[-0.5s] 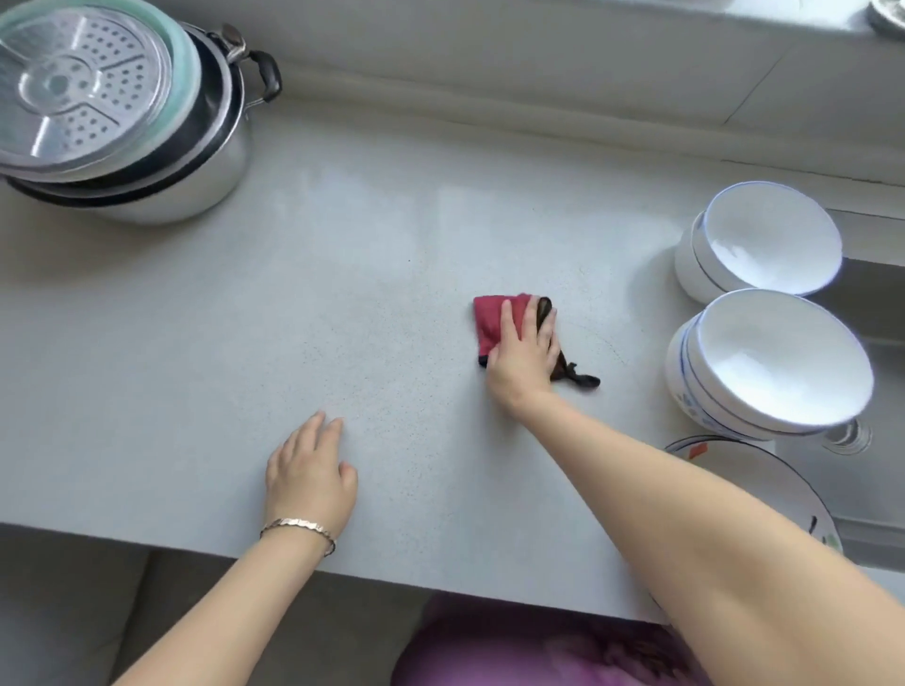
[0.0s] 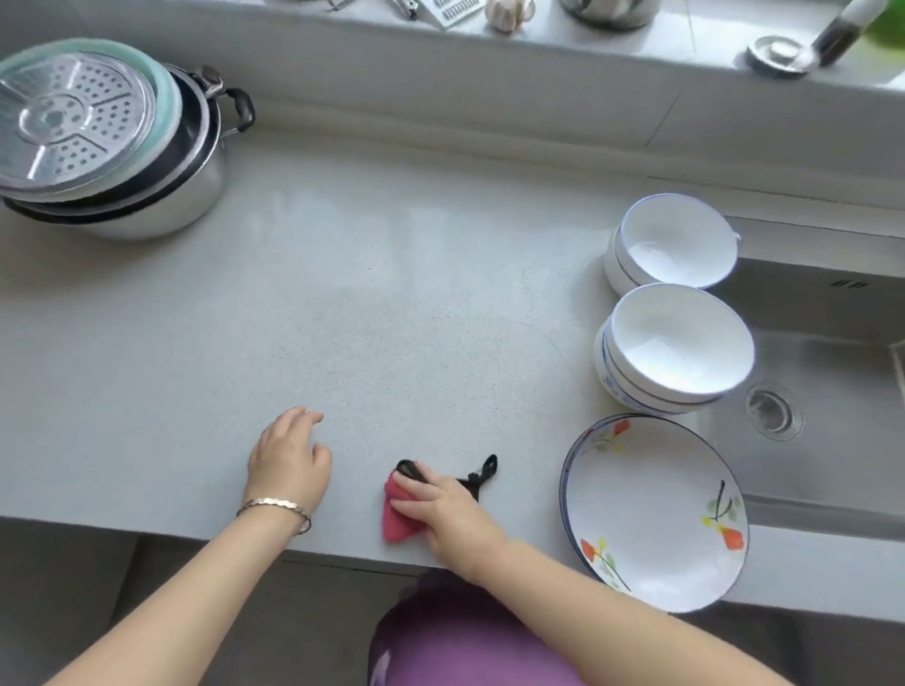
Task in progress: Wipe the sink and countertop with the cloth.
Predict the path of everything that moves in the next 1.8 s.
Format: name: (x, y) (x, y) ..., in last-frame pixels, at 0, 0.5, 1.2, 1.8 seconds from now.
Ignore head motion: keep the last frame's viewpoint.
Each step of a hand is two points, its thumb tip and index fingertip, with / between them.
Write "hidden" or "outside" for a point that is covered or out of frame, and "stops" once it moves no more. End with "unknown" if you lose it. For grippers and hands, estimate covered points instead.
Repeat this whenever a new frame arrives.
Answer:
red cloth with black trim: (413, 502) (877, 463) outside outside
left hand: (312, 442)/(315, 410) (663, 391)/(662, 377) outside outside
right hand: (433, 507)/(390, 491) outside/(846, 431) outside outside

